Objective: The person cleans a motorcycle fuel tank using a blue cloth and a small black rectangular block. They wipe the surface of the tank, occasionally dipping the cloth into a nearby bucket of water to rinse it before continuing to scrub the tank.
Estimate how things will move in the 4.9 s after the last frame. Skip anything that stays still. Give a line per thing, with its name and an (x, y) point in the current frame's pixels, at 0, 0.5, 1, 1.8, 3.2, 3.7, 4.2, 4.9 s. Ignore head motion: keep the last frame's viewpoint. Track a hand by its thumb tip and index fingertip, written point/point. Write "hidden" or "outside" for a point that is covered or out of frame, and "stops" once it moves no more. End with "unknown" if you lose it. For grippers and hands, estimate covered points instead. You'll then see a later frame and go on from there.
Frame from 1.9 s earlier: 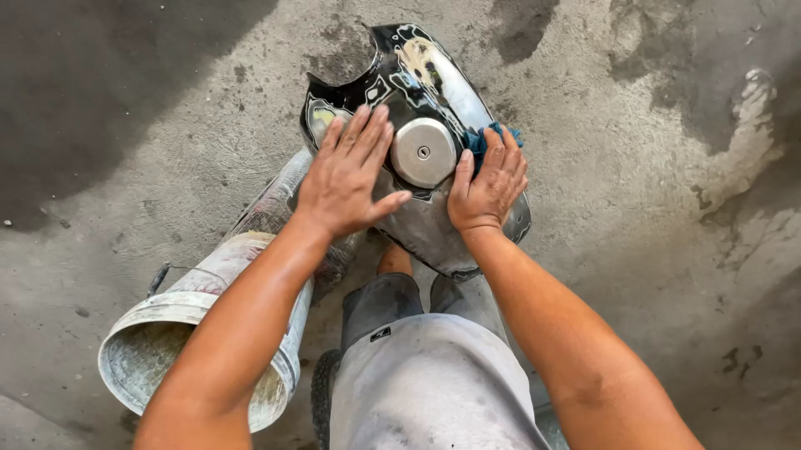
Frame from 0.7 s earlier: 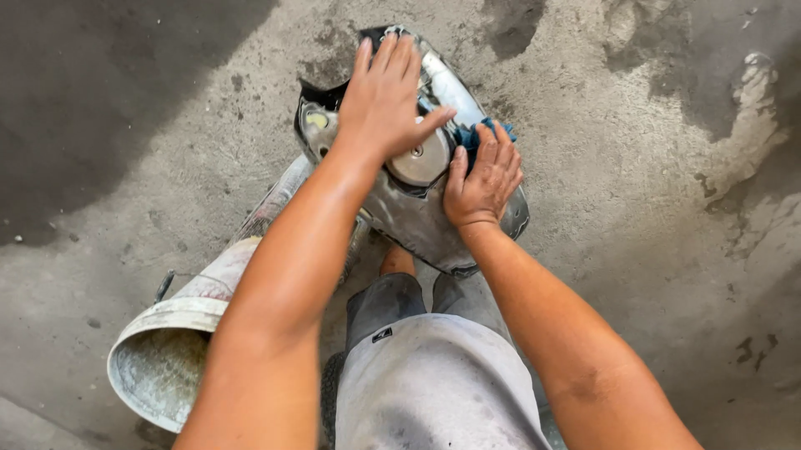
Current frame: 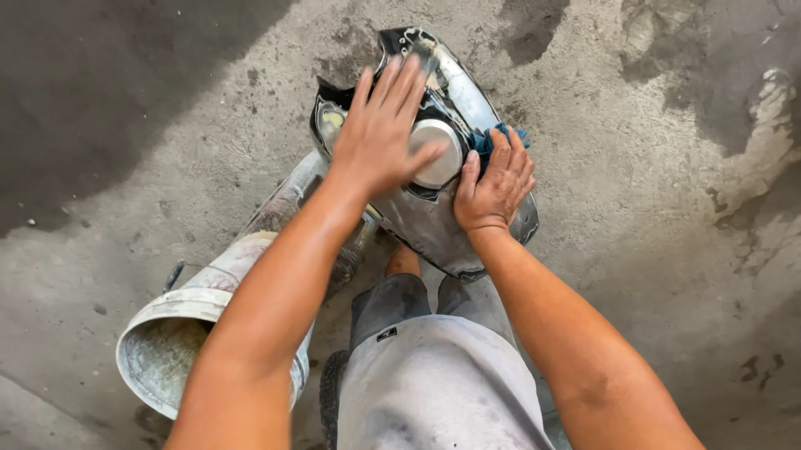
left hand: (446, 144)/(415, 72) (441, 143)/(404, 76) (439, 136)/(403, 69) (442, 154)/(411, 85) (417, 201)/(403, 128) (445, 180)/(415, 111) (435, 173)/(404, 108) (433, 187)/(399, 128)

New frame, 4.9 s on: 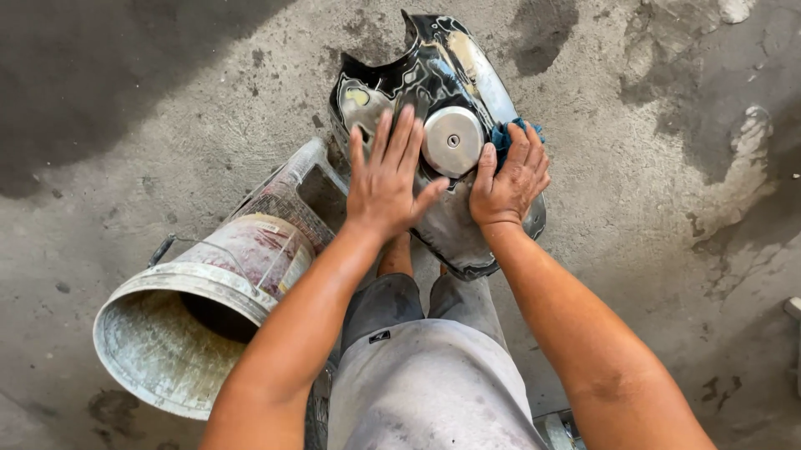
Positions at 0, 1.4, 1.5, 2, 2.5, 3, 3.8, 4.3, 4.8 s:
blue cloth: (514, 135) (511, 137) (511, 139) (512, 140) (513, 139) (512, 144) (518, 139) (458, 68) (377, 96)
left hand: (444, 181)/(412, 119) (430, 190)/(405, 124) (441, 155)/(420, 89) (430, 158)/(410, 96) (429, 176)/(412, 112) (422, 183)/(412, 117) (482, 117)/(470, 51) (388, 192)/(367, 155) (361, 216)/(338, 194)
right hand: (487, 147)/(511, 126) (482, 151)/(507, 128) (484, 151)/(508, 130) (483, 153)/(507, 130) (484, 154)/(510, 132) (484, 158)/(508, 134) (490, 155)/(515, 131) (445, 92)/(461, 54) (394, 146)/(362, 123)

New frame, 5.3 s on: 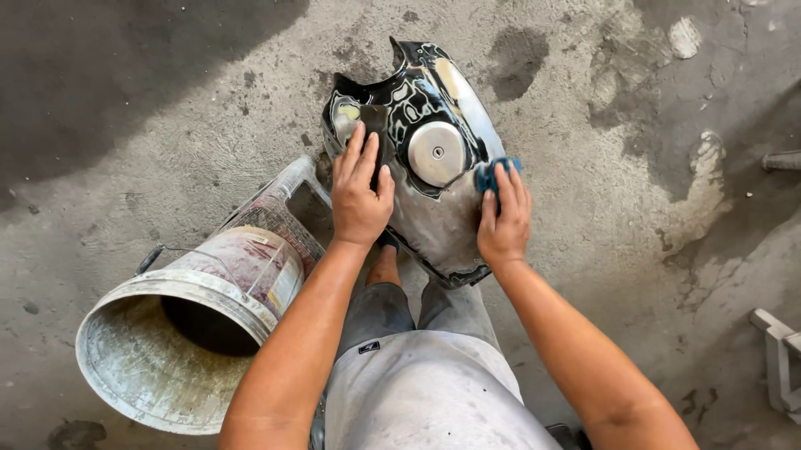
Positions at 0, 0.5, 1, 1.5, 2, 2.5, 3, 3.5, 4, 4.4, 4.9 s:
blue cloth: (496, 174) (470, 215) (448, 222) (427, 215) (412, 169) (396, 166) (392, 164) (397, 172) stops
small black rectangular block: hidden (446, 201) (473, 209) (476, 168) (475, 164) (477, 173) (477, 180) (465, 175) (459, 163) (457, 142) (455, 136)
left hand: (385, 169)/(374, 133) (451, 226)/(444, 194) (478, 263)/(447, 214) (429, 224)/(416, 210) (422, 162)/(382, 149) (394, 156)/(362, 144) (389, 158)/(357, 150) (398, 168)/(358, 162) stops
right hand: (491, 193)/(500, 166) (458, 226)/(465, 210) (478, 205)/(470, 197) (471, 171)/(484, 143) (474, 190)/(474, 170) (486, 196)/(476, 179) (484, 202)/(474, 186) (478, 195)/(466, 180) (474, 184)/(461, 170) (467, 166)/(459, 152) (468, 168)/(458, 153)

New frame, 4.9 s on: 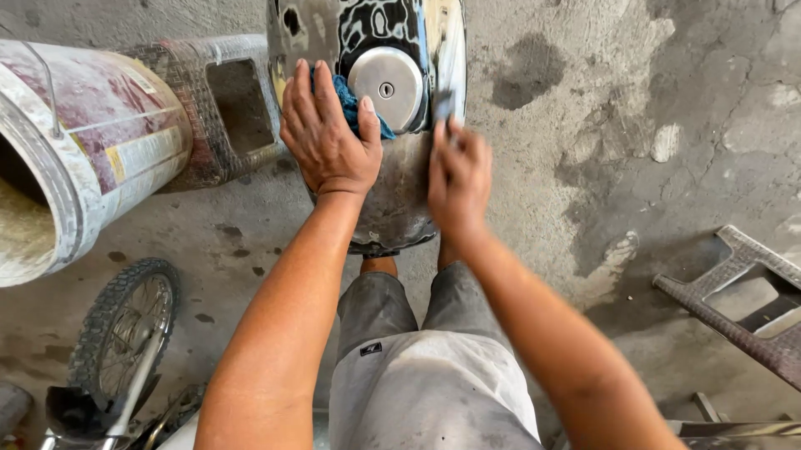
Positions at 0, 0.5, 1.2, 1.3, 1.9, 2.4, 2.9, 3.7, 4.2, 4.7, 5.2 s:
small black rectangular block: (444, 109) (437, 119) (439, 99) (443, 30) (434, 50) (431, 56) (434, 40) (438, 77) (439, 57) (436, 55) (436, 51)
right hand: (437, 153)/(436, 129) (434, 159)/(434, 132) (436, 135)/(435, 108) (439, 86)/(442, 56) (428, 99)/(429, 66) (427, 107)/(424, 74) (433, 91)/(431, 58) (433, 114)/(432, 88) (434, 100)/(435, 78) (437, 96)/(433, 67) (434, 93)/(433, 73)

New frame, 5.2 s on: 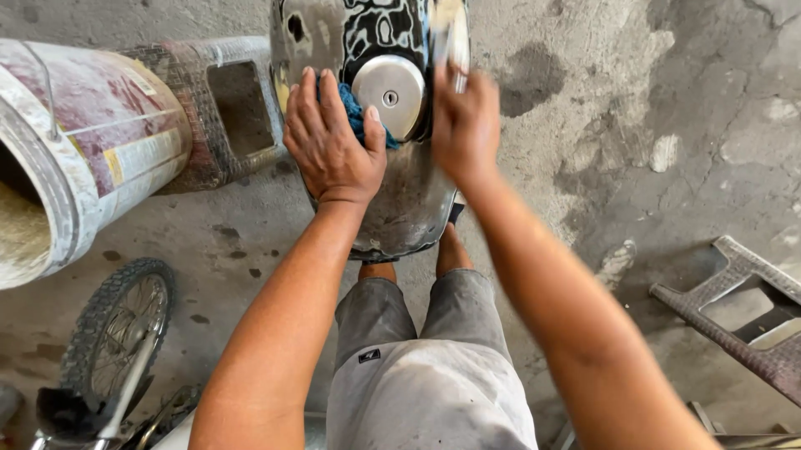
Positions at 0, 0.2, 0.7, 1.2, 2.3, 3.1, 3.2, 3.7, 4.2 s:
small black rectangular block: (443, 50) (446, 39) (449, 41) (453, 41) (438, 71) outside hidden hidden hidden
right hand: (440, 93)/(439, 73) (439, 87)/(440, 56) (448, 88)/(445, 60) (451, 87)/(447, 59) (434, 120)/(433, 97) (454, 6)/outside outside outside (460, 5)/outside

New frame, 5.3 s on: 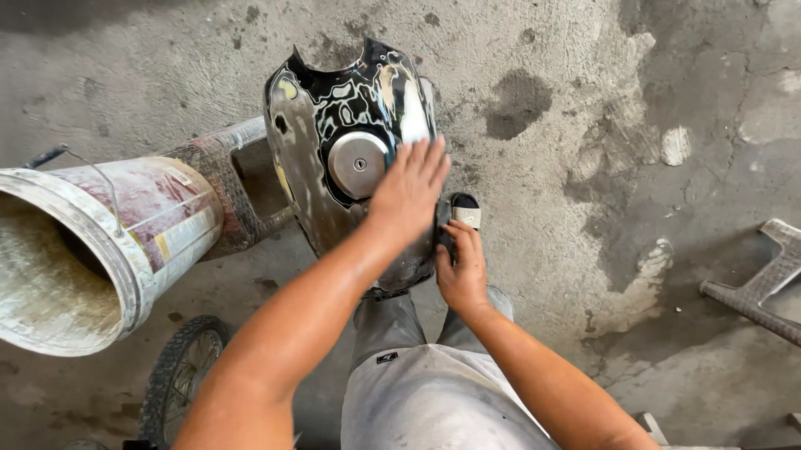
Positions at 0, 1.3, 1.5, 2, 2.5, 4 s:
small black rectangular block: (447, 234) (412, 197) (404, 112) (403, 102) (408, 114) (407, 185)
left hand: (427, 189)/(446, 155) (334, 171)/(307, 143) (337, 177)/(313, 148) stops
right hand: (442, 247)/(446, 227) (407, 231)/(406, 205) (407, 141)/(405, 120) (410, 131)/(406, 111) (414, 142)/(410, 124) (411, 211)/(404, 183)

